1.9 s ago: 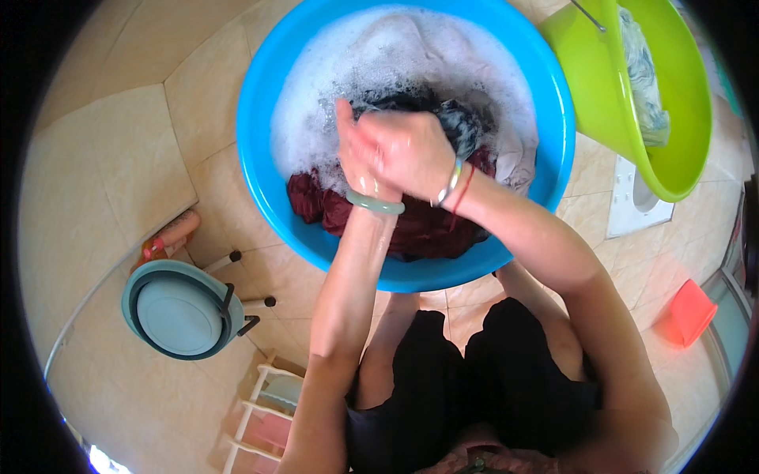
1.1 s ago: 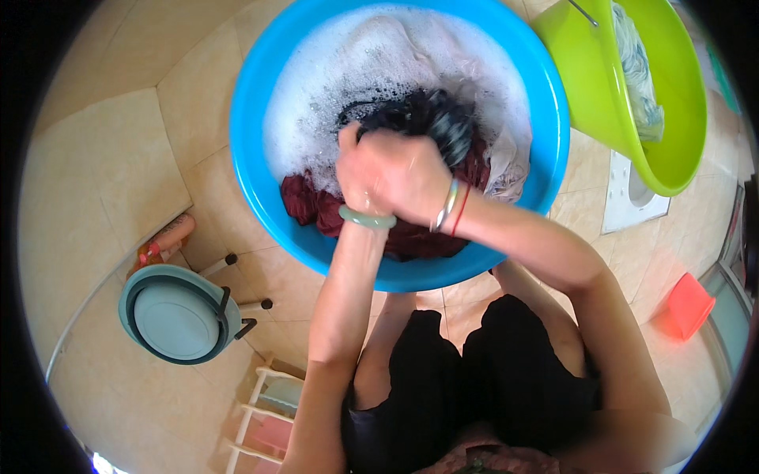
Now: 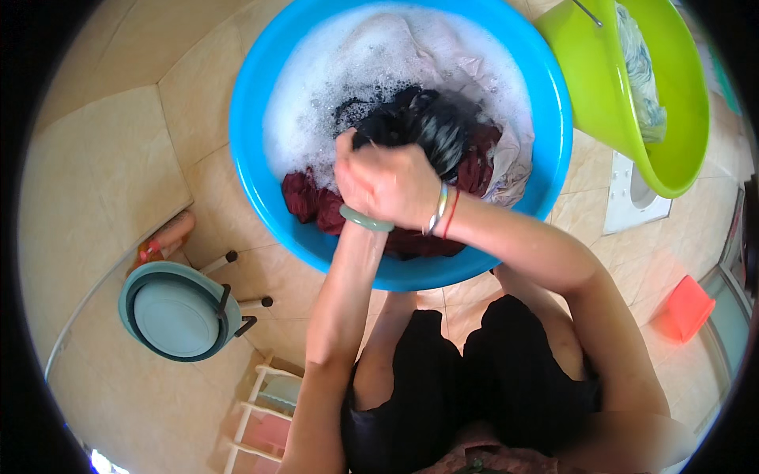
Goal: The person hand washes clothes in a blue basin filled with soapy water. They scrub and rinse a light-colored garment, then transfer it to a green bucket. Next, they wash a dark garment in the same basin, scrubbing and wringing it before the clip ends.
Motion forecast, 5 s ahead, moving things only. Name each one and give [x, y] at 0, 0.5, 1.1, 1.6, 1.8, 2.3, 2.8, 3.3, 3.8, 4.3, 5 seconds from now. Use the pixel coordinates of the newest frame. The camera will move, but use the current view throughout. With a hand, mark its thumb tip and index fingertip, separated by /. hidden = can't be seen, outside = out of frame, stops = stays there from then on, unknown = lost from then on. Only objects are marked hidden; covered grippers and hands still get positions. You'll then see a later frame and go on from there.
black garment: [415, 126] [416, 124] [401, 154] [378, 84] [376, 86] [380, 100] [386, 119] [381, 123] [387, 122] [415, 111] [415, 111]
left hand: [346, 138]/[365, 142] [349, 136]/[368, 140] [355, 137]/[374, 127] [359, 139]/[357, 120] [374, 148]/[380, 122] [380, 149]/[362, 131] [345, 172]/[346, 147] [302, 168]/[318, 128] [329, 148]/[325, 124] [342, 96]/[353, 75] [340, 117]/[360, 130]
right hand: [344, 172]/[362, 174] [351, 171]/[363, 168] [379, 93]/[399, 98] [418, 113]/[416, 111] [421, 106]/[419, 99] [427, 109]/[410, 93] [413, 162]/[412, 131] [427, 165]/[426, 127] [436, 146]/[435, 111] [374, 200]/[339, 175] [346, 174]/[364, 167]

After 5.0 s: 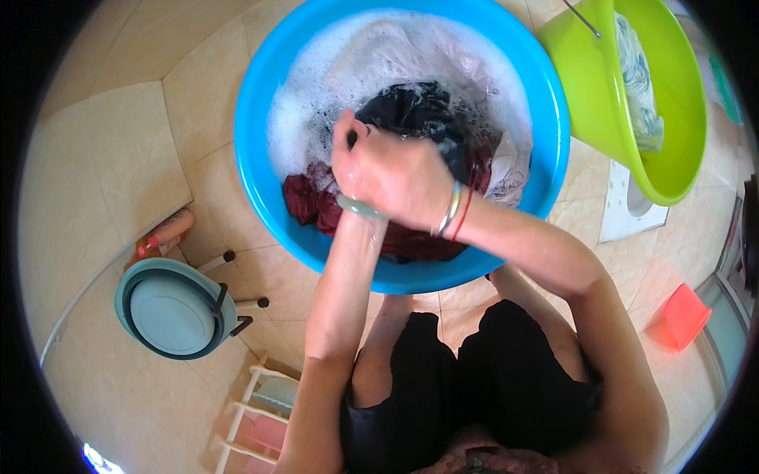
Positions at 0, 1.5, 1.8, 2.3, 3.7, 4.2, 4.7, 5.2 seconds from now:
black garment: [415, 116] [424, 122] [379, 132] [391, 109] [383, 165] [391, 178] [365, 190] [393, 137]
left hand: [341, 120]/[361, 134] [396, 163]/[373, 140] [320, 142]/[332, 121] [305, 128]/[291, 84] [315, 160]/[338, 165] [343, 215]/[336, 204] [245, 181]/[248, 164] [378, 140]/[378, 112]
right hand: [345, 177]/[364, 171] [439, 44]/[427, 58] [415, 145]/[400, 85] [455, 100]/[423, 58] [425, 153]/[433, 134] [458, 192]/[472, 183] [510, 101]/[544, 101] [402, 129]/[397, 111]

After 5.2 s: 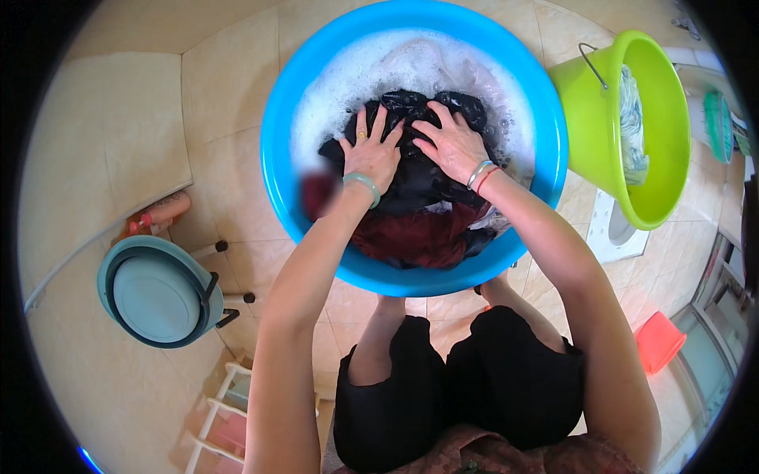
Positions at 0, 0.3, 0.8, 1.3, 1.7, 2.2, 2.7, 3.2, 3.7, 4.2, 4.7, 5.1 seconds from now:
black garment: [410, 148] [418, 158] [420, 153] [409, 103] [421, 43] [406, 146] [415, 139] [424, 133] [438, 119] [443, 212] [461, 152] [476, 149]
left hand: [395, 149]/[400, 123] [391, 152]/[389, 139] [369, 152]/[362, 146] [309, 93]/[299, 79] unknown
right hand: [421, 142]/[419, 125] [422, 130]/[416, 113] [431, 98]/[423, 96] [488, 80]/[482, 66] unknown

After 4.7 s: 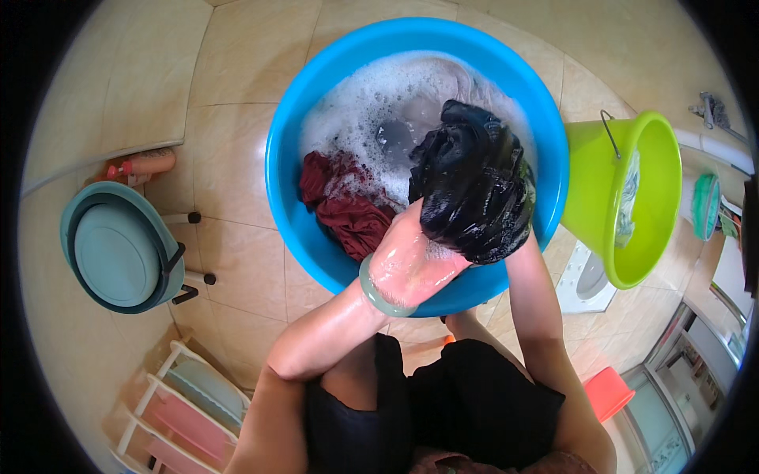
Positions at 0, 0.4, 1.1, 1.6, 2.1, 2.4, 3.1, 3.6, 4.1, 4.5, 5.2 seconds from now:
black garment: [472, 184] [489, 185] [458, 174] [491, 205] [493, 156] [482, 154] [449, 219] [473, 240] [473, 239] [476, 253] [486, 227]
left hand: [447, 194]/[484, 179] [451, 189]/[488, 184] [471, 189]/[489, 185] [478, 204]/[533, 215] [500, 247]/[500, 224] [481, 237]/[466, 224] [453, 175]/[479, 197] [470, 186]/[500, 202] [478, 187]/[498, 222] [514, 212]/[513, 222] [501, 242]/[480, 200]
right hand: [481, 147]/[467, 130] [514, 161]/[471, 149] [513, 154]/[494, 137] [529, 151]/[460, 119] [474, 166]/[463, 146] [441, 179]/[442, 160] [510, 152]/[513, 151] [523, 160]/[500, 150] [528, 210]/[479, 135] [513, 168]/[503, 120] [512, 154]/[496, 191]

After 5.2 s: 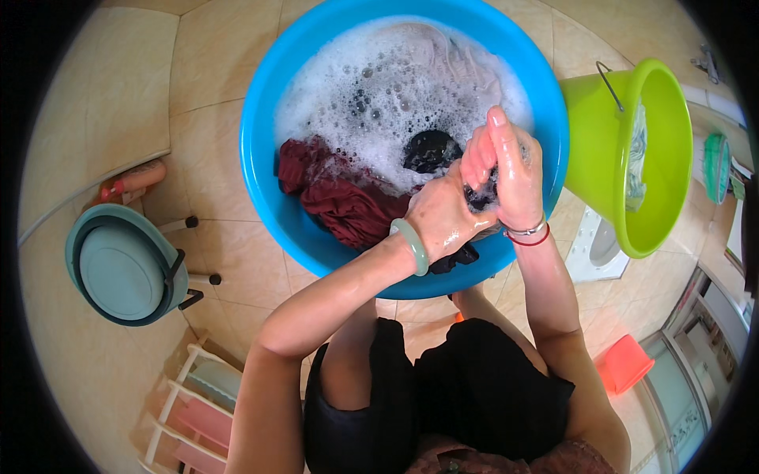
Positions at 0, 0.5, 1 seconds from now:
black garment: [477, 199] [435, 179] [454, 159]
left hand: [497, 214]/[471, 169] [432, 153]/[434, 135] [364, 141]/[358, 141]
right hand: [494, 115]/[481, 158] [497, 126]/[469, 102] [549, 198]/[579, 198]

